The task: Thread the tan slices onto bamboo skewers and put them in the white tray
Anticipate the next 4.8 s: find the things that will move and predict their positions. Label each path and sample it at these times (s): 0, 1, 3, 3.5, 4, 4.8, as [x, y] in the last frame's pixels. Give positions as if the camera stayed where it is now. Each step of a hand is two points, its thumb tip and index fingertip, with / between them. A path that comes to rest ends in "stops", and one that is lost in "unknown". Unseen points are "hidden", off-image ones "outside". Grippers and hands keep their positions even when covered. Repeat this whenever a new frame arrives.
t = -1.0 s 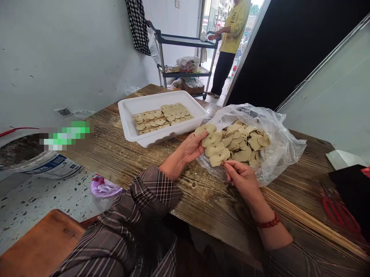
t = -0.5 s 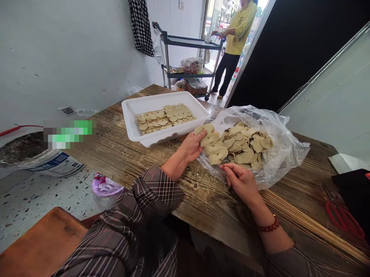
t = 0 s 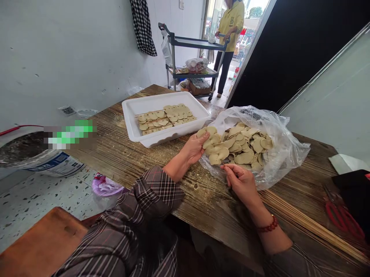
bamboo skewer threaded with tan slices: [212, 145] [222, 140] [154, 112] [151, 117] [153, 113] [153, 113]
left hand: [211, 133]/[215, 132] [225, 149]/[226, 143] [230, 158]/[231, 156] unknown
right hand: [225, 168]/[220, 169] [229, 163]/[224, 165] [176, 109]/[178, 113] [169, 110]/[170, 114] [177, 111]/[175, 110] [268, 202]/[265, 189]

